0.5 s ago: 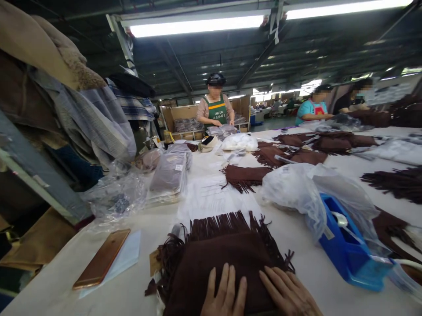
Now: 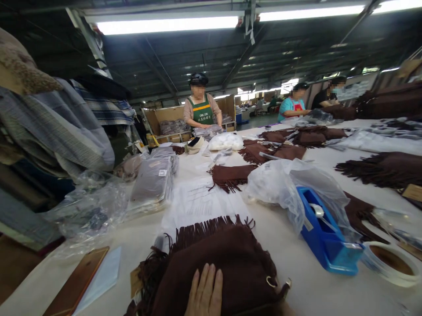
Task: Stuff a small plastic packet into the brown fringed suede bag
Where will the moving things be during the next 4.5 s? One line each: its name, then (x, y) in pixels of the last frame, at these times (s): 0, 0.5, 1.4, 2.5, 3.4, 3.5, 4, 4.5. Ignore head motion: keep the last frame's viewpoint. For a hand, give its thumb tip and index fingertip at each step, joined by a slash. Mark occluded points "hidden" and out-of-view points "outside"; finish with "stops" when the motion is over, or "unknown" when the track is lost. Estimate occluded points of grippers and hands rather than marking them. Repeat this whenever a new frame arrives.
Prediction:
brown fringed suede bag: (212, 274) (208, 282) (213, 271) (224, 287) (225, 285) (222, 280) stops
left hand: (210, 293)/(221, 271) (221, 309)/(229, 288) (232, 308)/(233, 296) outside/(158, 304) (146, 275)/(157, 265) (132, 289)/(144, 271) outside outside
right hand: (216, 277)/(214, 251) (234, 252)/(233, 234) (240, 271)/(228, 261) (239, 273)/(230, 268) stops

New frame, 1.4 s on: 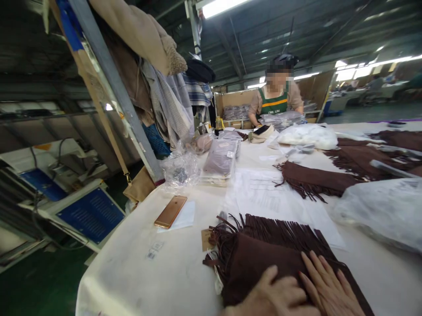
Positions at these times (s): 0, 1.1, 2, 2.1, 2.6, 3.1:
brown fringed suede bag: (277, 268) (289, 292) (290, 290) (288, 284) stops
left hand: outside/(311, 312) (216, 263)/(224, 261) (216, 233)/(223, 230) (207, 237)/(215, 230) (218, 289)/(223, 275) (206, 281)/(216, 270)
right hand: (319, 292)/(299, 271) (320, 294)/(300, 279) stops

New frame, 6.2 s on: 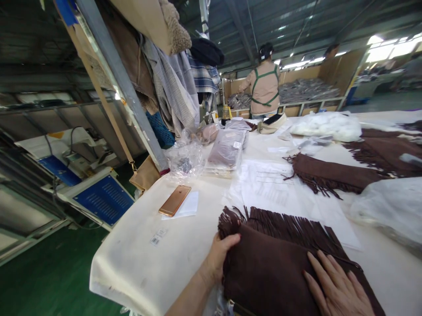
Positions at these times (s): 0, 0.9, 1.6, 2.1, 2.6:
brown fringed suede bag: (280, 268) (293, 272) (292, 267) (292, 250) (292, 234)
left hand: (242, 238)/(245, 230) (313, 300)/(291, 250) (241, 221)/(234, 226) unknown
right hand: (325, 294)/(305, 275) (319, 283)/(304, 262) (381, 266)/(379, 270) unknown

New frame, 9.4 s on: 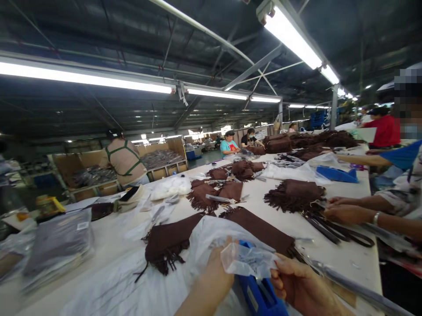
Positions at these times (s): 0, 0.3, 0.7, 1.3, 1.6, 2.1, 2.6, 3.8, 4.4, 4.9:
small translucent plastic packet: (249, 261) outside outside hidden hidden outside outside outside outside outside
left hand: (236, 264)/(244, 251) (191, 299)/(220, 314) outside unknown
right hand: (274, 263)/(276, 269) outside outside outside outside outside outside outside outside outside

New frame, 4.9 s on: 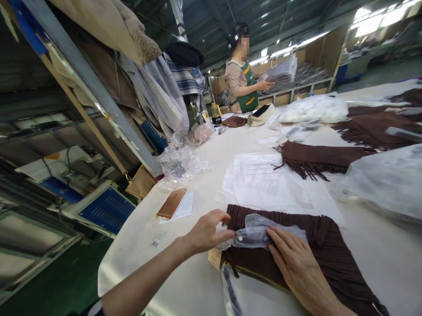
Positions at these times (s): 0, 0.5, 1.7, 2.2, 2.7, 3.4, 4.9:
small translucent plastic packet: (272, 230) (268, 229) (261, 232) (261, 232) (261, 232) (268, 227) (280, 231)
left hand: (235, 236)/(232, 223) (220, 277)/(219, 289) (237, 230)/(236, 235) (259, 267)/(256, 270) (210, 245)/(206, 244) (226, 244)/(230, 240) unknown
right hand: (271, 245)/(265, 231) (270, 248)/(265, 230) (260, 257)/(244, 250) unknown

